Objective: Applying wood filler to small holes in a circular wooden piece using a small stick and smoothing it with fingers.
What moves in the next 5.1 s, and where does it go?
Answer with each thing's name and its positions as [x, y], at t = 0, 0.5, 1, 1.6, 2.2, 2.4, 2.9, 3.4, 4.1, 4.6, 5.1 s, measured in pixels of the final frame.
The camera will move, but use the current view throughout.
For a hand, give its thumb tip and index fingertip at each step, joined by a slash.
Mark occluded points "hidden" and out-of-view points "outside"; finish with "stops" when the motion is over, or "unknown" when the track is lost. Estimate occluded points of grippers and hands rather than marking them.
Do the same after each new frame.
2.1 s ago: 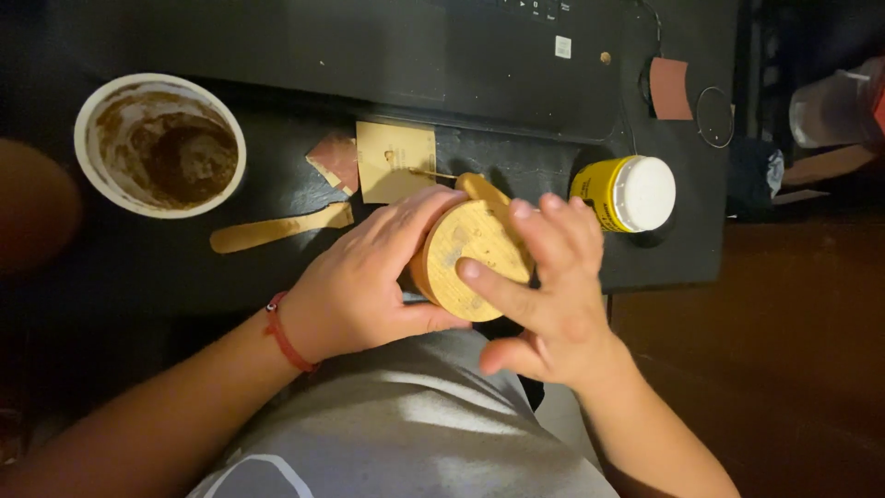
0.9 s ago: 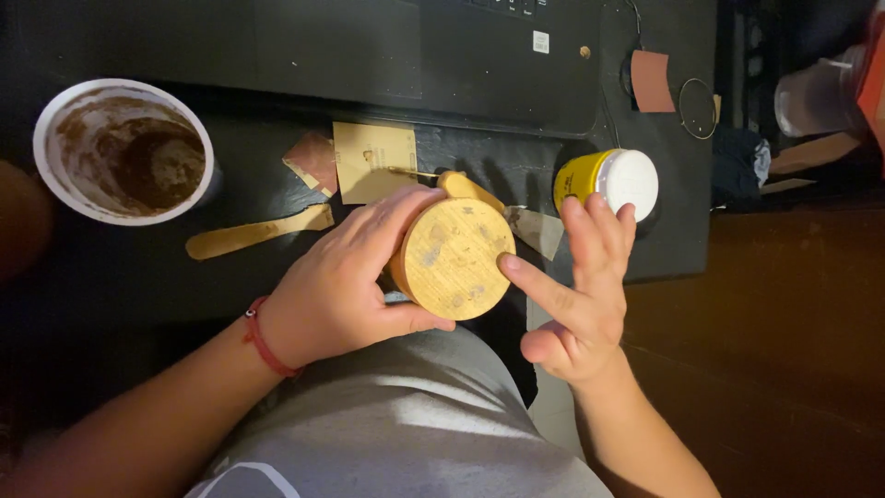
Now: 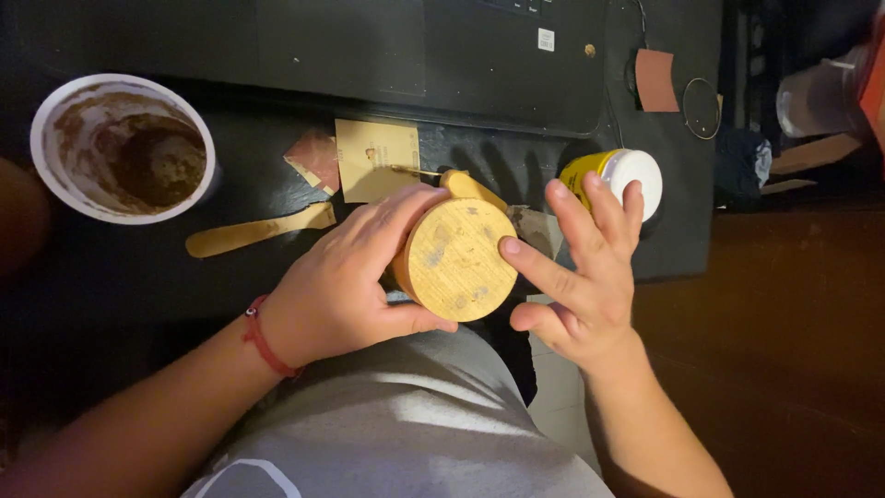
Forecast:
right hand: [522, 323]/[504, 242] [532, 311]/[515, 256] [499, 316]/[511, 235] [504, 315]/[513, 230] [515, 302]/[508, 240] [516, 294]/[511, 241] [517, 318]/[512, 247] [517, 347]/[522, 293] [477, 340]/[478, 299] [523, 323]/[493, 313] [491, 335]/[471, 304]

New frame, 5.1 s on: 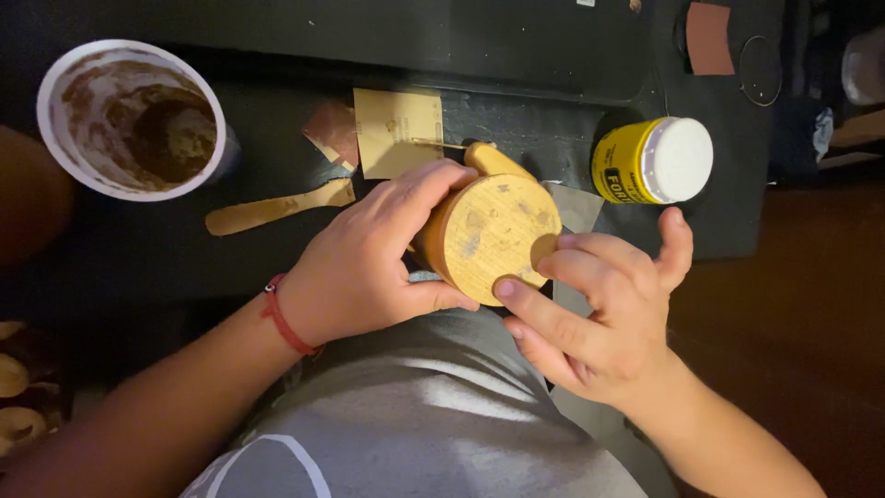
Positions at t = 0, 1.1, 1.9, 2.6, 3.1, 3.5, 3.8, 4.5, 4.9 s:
right hand: [521, 321]/[500, 288] [535, 310]/[507, 291] [547, 303]/[509, 284] [557, 298]/[539, 276] [549, 301]/[506, 287] [539, 298]/[507, 285] [539, 301]/[508, 287] [539, 320]/[522, 283] [557, 311]/[516, 294]

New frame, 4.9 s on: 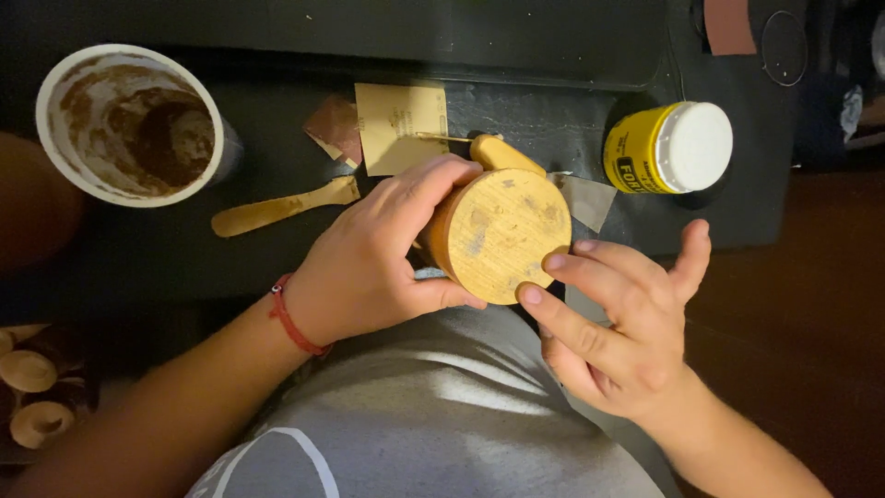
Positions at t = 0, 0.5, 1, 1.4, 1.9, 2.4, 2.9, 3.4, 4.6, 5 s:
round wooden vessel with a flat, filler-spotted base: [505, 237] [506, 237] [512, 244] [520, 245] [528, 246] [530, 247] [528, 245] [527, 246] [553, 255] [534, 252]
left hand: [490, 310]/[479, 179] [487, 313]/[474, 173] [475, 300]/[485, 165] [481, 233]/[529, 171] [490, 222]/[537, 167] [526, 220]/[534, 164] [554, 213]/[545, 174] [576, 200]/[553, 174] [575, 366]/[557, 230] [569, 427]/[545, 282]
right hand: [566, 309]/[524, 293] [582, 313]/[531, 293] [569, 311]/[608, 263] [476, 307]/[596, 160] [482, 310]/[552, 176] [464, 312]/[561, 182] [446, 304]/[552, 181] [442, 298]/[547, 178] [480, 310]/[655, 182] [471, 312]/[633, 178]

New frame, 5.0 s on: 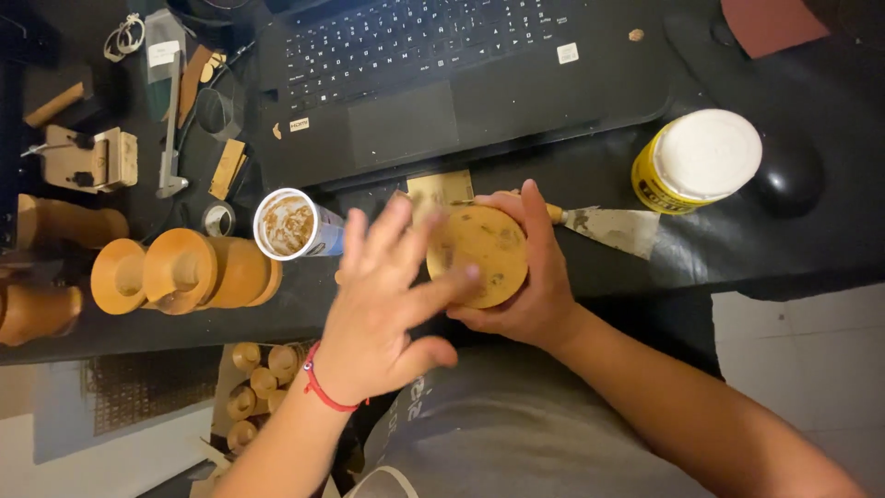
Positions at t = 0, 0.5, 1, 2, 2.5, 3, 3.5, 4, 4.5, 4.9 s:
left hand: [447, 360]/[479, 275] [466, 303]/[447, 242] [454, 313]/[443, 248] [450, 303]/[450, 240] [440, 319]/[453, 238] [418, 317]/[446, 240] [415, 314]/[443, 224] [399, 314]/[436, 239] [420, 313]/[443, 241] [394, 304]/[419, 240]
right hand: [452, 310]/[534, 186] [445, 312]/[534, 181] [443, 311]/[491, 208] [447, 313]/[532, 183] [455, 316]/[543, 184] [459, 312]/[543, 183] [456, 315]/[537, 186] stops

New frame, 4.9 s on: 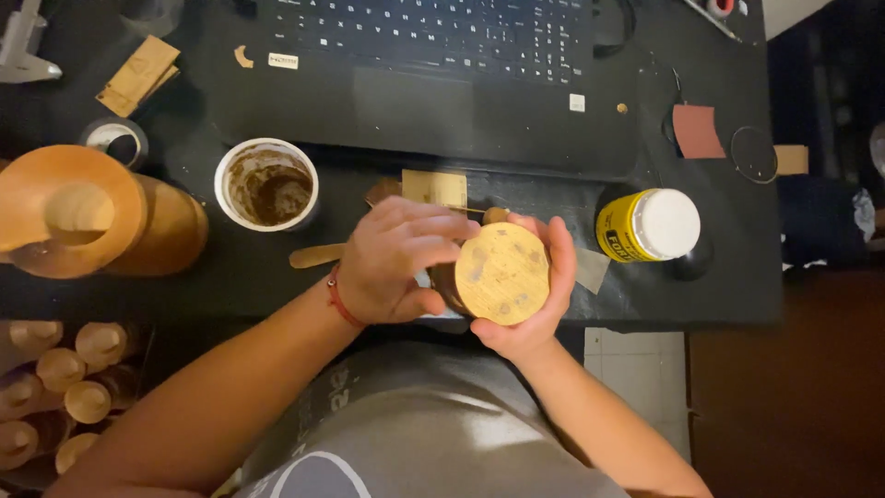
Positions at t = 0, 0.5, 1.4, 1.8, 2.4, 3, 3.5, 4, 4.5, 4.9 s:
left hand: [438, 316]/[465, 250] [466, 315]/[486, 255] [445, 312]/[470, 263] [466, 306]/[481, 256] [455, 315]/[483, 251] [446, 305]/[482, 250] [455, 295]/[486, 250] [463, 317]/[487, 253] [459, 319]/[481, 255] [477, 325]/[489, 205]
right hand: [462, 329]/[565, 221] [464, 327]/[558, 223] [464, 326]/[561, 222] [466, 325]/[554, 223] [465, 326]/[552, 224] [462, 325]/[549, 224] [463, 329]/[546, 222] [467, 332]/[551, 221] [461, 329]/[500, 259] [458, 332]/[481, 256]

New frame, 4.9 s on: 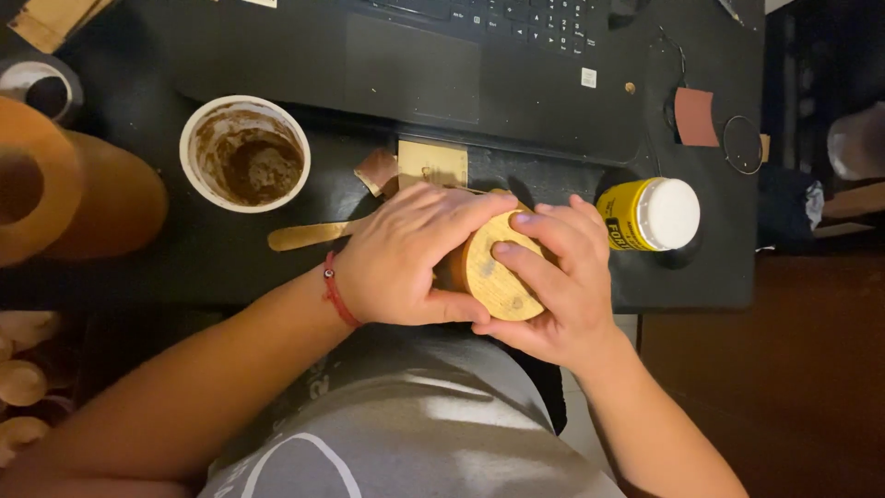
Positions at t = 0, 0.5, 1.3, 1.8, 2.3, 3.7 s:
round wooden vessel with a flat, filler-spotted base: [503, 266] [497, 256] [496, 250] [504, 258] [508, 270] [481, 302]
left hand: [494, 327]/[512, 195] [488, 307]/[503, 198] [498, 306]/[503, 197] [490, 314]/[508, 200] [495, 318]/[515, 207] [373, 388]/[359, 362]
right hand: [466, 330]/[496, 250] [478, 313]/[499, 252] [474, 318]/[493, 251] [476, 320]/[492, 265] [483, 318]/[506, 263] [394, 353]/[432, 378]

